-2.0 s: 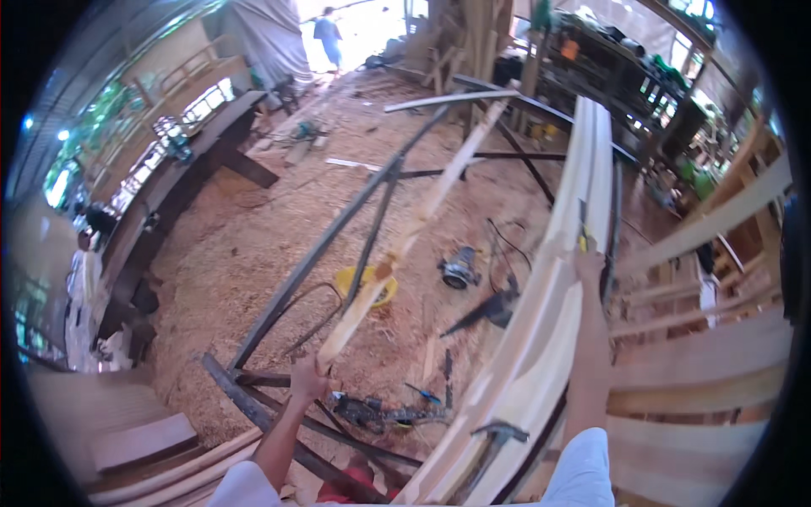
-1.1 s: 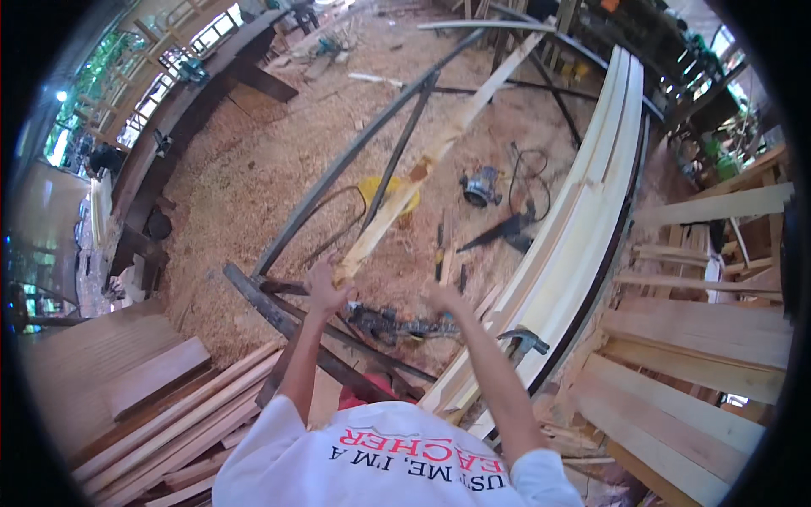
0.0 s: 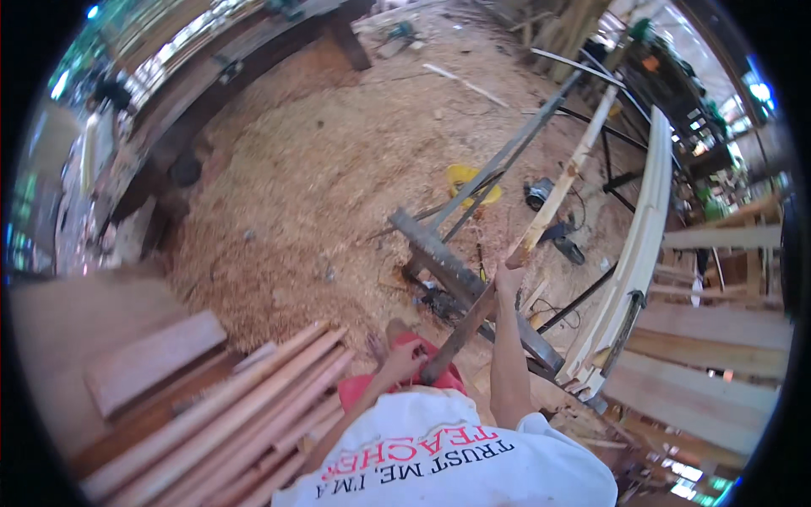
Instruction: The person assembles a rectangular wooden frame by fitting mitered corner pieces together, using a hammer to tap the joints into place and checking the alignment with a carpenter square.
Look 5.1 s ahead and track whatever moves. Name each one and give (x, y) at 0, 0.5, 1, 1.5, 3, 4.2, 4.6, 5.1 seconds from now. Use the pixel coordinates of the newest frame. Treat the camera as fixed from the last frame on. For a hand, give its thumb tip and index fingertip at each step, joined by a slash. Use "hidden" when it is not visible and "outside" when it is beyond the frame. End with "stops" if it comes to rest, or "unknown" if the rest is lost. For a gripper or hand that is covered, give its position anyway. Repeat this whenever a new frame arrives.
long knotty wooden strip: (545, 215) (484, 160) (438, 105) (440, 80) (481, 111) stops
claw hammer: (625, 327) (625, 327) (625, 327) (625, 327) (625, 327) (537, 463) (520, 422) (552, 379)
short pale mitered frame piece: (611, 311) (611, 311) (611, 311) (611, 311) (617, 288) (632, 311) (628, 310) (636, 347)
short pale mitered frame piece: hidden hidden hidden hidden (624, 304) (633, 321) (630, 321) (638, 351)
long pale mitered frame piece: (644, 222) (644, 222) (644, 222) (644, 222) (649, 238) (672, 331) stops
long pale mitered frame piece: (656, 226) (656, 226) (656, 226) (656, 226) (646, 270) (639, 320) stops
left hand: (427, 359)/(425, 349) (335, 263)/(315, 255) (307, 172)/(291, 171) (367, 79)/(363, 74) (579, 363)/(590, 339) (573, 352)/(571, 327) (596, 333)/(596, 307) (592, 384)/(592, 366)
right hand: (503, 260)/(519, 268) (418, 167)/(433, 173) (379, 97)/(397, 104) (372, 184)/(377, 194) (557, 389)/(571, 384) (543, 493)/(538, 493) (543, 444)/(538, 446) (600, 399)/(595, 392)

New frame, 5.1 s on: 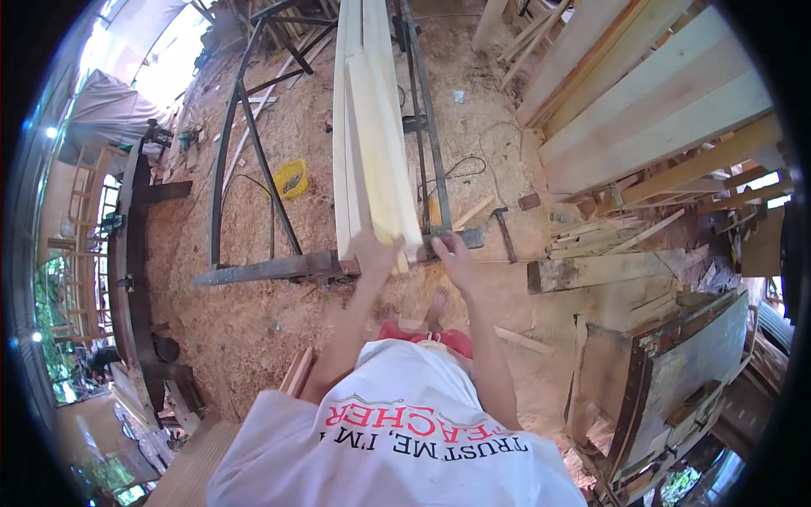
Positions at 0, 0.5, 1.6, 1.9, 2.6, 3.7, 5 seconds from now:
short pale mitered frame piece: (374, 165) (437, 223) (474, 285) (462, 270) (486, 264) hidden (448, 280)
short pale mitered frame piece: (392, 161) (454, 219) (482, 288) (464, 277) (491, 274) hidden hidden
long pale mitered frame piece: (345, 95) (345, 95) (359, 124) (361, 122) (359, 104) (272, 131) (258, 170)
left hand: (400, 239)/(376, 226) (462, 309)/(458, 288) (341, 220)/(319, 224) (341, 219)/(318, 223) (341, 213)/(312, 215) (312, 237)/(320, 242) (350, 307)/(359, 310)
right hand: (436, 240)/(442, 234) (466, 297)/(471, 298) (471, 294)/(465, 286) (451, 280)/(448, 275) (467, 282)/(466, 287) (329, 259)/(341, 257) (365, 310)/(378, 315)

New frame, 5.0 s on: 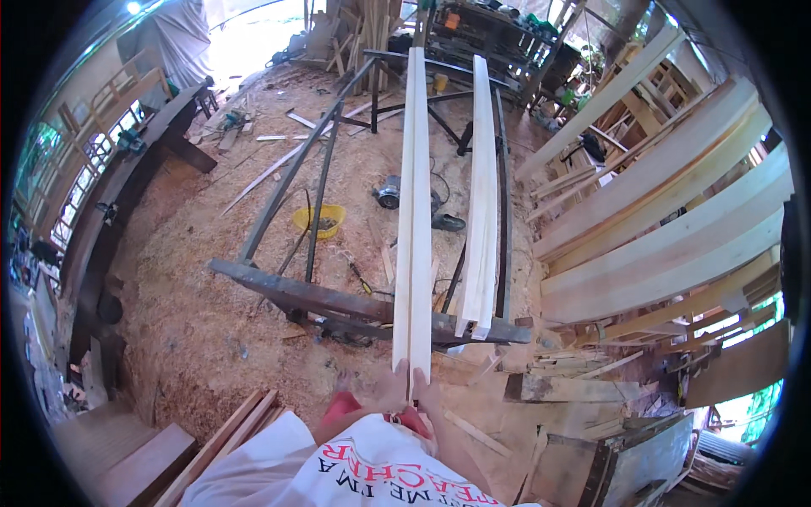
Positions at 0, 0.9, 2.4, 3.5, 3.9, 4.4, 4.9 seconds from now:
long pale mitered frame piece: (414, 203) (342, 192) (290, 182) (286, 175) (267, 180) (283, 173) (299, 171)
left hand: (402, 365)/(400, 371) (295, 362)/(295, 370) (254, 345)/(259, 354) (237, 325)/(235, 292) (230, 334)/(227, 311) (227, 335)/(217, 317) (346, 378)/(340, 360)
right hand: (415, 372)/(415, 380) (310, 362)/(317, 374) (270, 354)/(280, 370) (269, 306)/(260, 302) (270, 339)/(274, 347) (478, 305)/(503, 309) (455, 298)/(480, 295)

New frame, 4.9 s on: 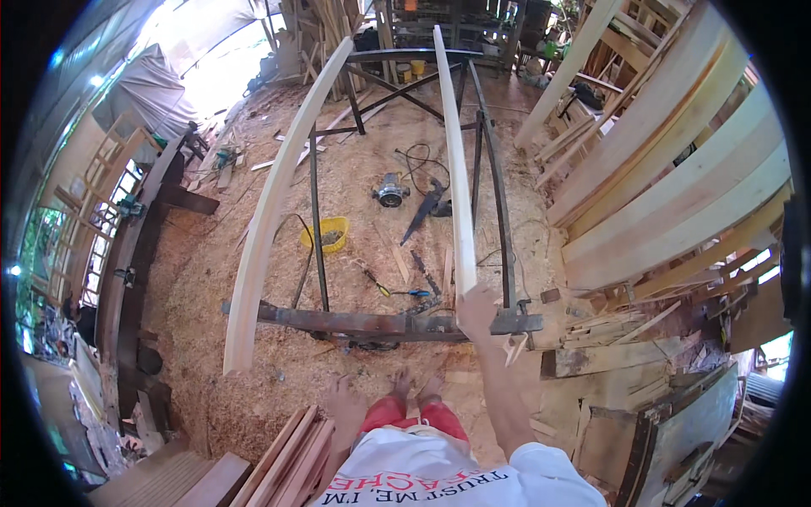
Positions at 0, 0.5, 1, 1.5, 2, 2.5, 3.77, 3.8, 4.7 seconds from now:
short pale mitered frame piece: (517, 350) (517, 350) (517, 350) (517, 350) (517, 350) (520, 352) (446, 451) (435, 452) (338, 449)
long pale mitered frame piece: (457, 165) (458, 191) (453, 215) (449, 259) (452, 255) (453, 280) (457, 238) stops
left hand: (359, 393)/(350, 378) (448, 346)/(444, 334) (437, 427)/(429, 395) (452, 412)/(444, 379) (448, 404)/(448, 392) (434, 402)/(441, 400) (439, 479)/(419, 448) (433, 481)/(406, 453) (264, 450)/(273, 440)
right hand: (459, 297)/(485, 289) (458, 315)/(470, 307) (436, 399)/(446, 388) (443, 373)/(461, 352) (440, 368)/(458, 347) (517, 338)/(530, 328) (455, 493)/(444, 481) (440, 498)/(427, 486) (380, 464)/(398, 456)

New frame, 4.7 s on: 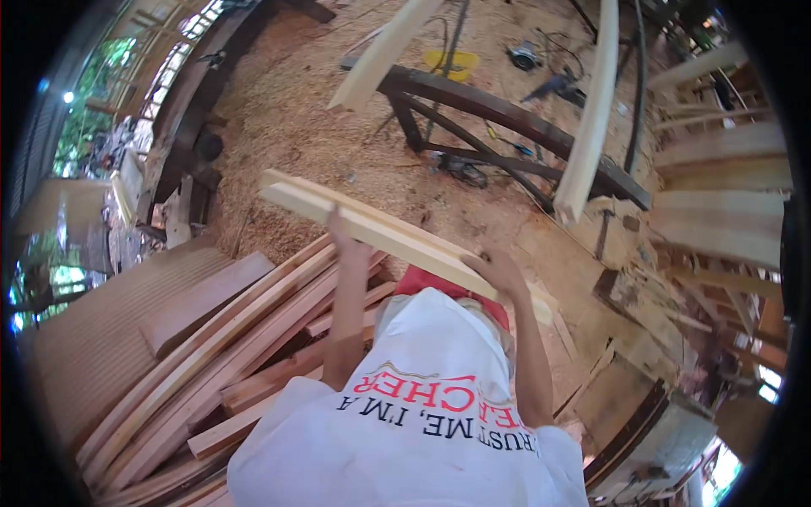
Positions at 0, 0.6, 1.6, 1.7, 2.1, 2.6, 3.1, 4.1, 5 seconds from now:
short pale mitered frame piece: (405, 243) (421, 199) (439, 193) (442, 191) (405, 174) (434, 183) (437, 183) (415, 159) (412, 154)
left hand: (332, 205)/(344, 202) (385, 159)/(393, 166) (324, 152)/(350, 142) (330, 140)/(356, 132) (314, 142)/(339, 142) (321, 128)/(348, 134) (325, 133)/(351, 139) (321, 99)/(322, 107) (349, 109)/(350, 116)
right hand: (465, 259)/(480, 263) (487, 232)/(495, 246) (482, 204)/(497, 214) (484, 195)/(496, 205) (458, 187)/(472, 204) (460, 188)/(478, 203) (466, 185)/(483, 205) (389, 167)/(396, 153) (385, 166)/(393, 152)

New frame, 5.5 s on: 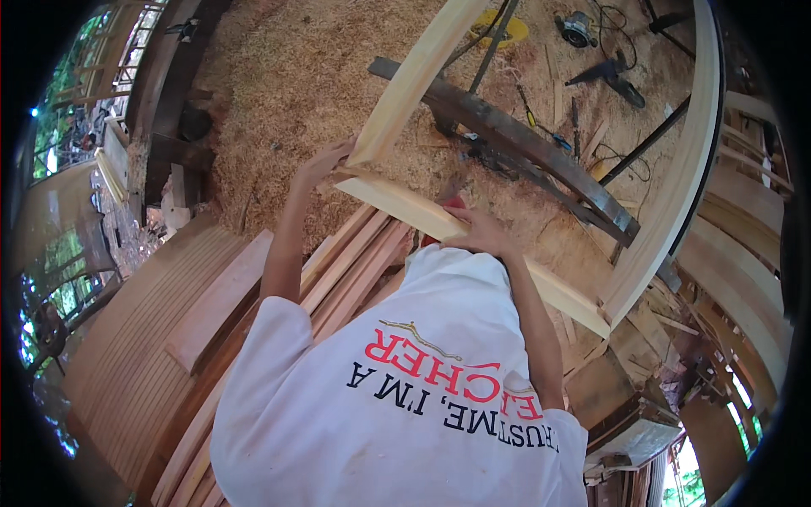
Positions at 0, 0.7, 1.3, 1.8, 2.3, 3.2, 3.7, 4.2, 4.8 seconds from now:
claw hammer: hidden hidden hidden hidden hidden (625, 240) (623, 239) (642, 340) (563, 381)
short pale mitered frame piece: (479, 243) (487, 248) (484, 243) (471, 227) (487, 241) hidden hidden (548, 289) (536, 275)
long pale mitered frame piece: (428, 53) (465, 26) outside outside stops
left hand: (354, 141)/(354, 147) (325, 148)/(343, 147) (288, 151)/(308, 138) (304, 164)/(330, 141) (455, 203)/(433, 195) (512, 287)/(492, 266) (531, 257)/(507, 239) (567, 306)/(543, 268) (553, 300)/(576, 276)
right hand: (444, 250)/(445, 210) (431, 235)/(437, 201) (477, 214)/(485, 200) (556, 266)/(563, 246) (698, 467)/(730, 431) (608, 267)/(608, 267) (618, 247)/(614, 251) (651, 332)/(649, 335) (573, 368)/(569, 372)

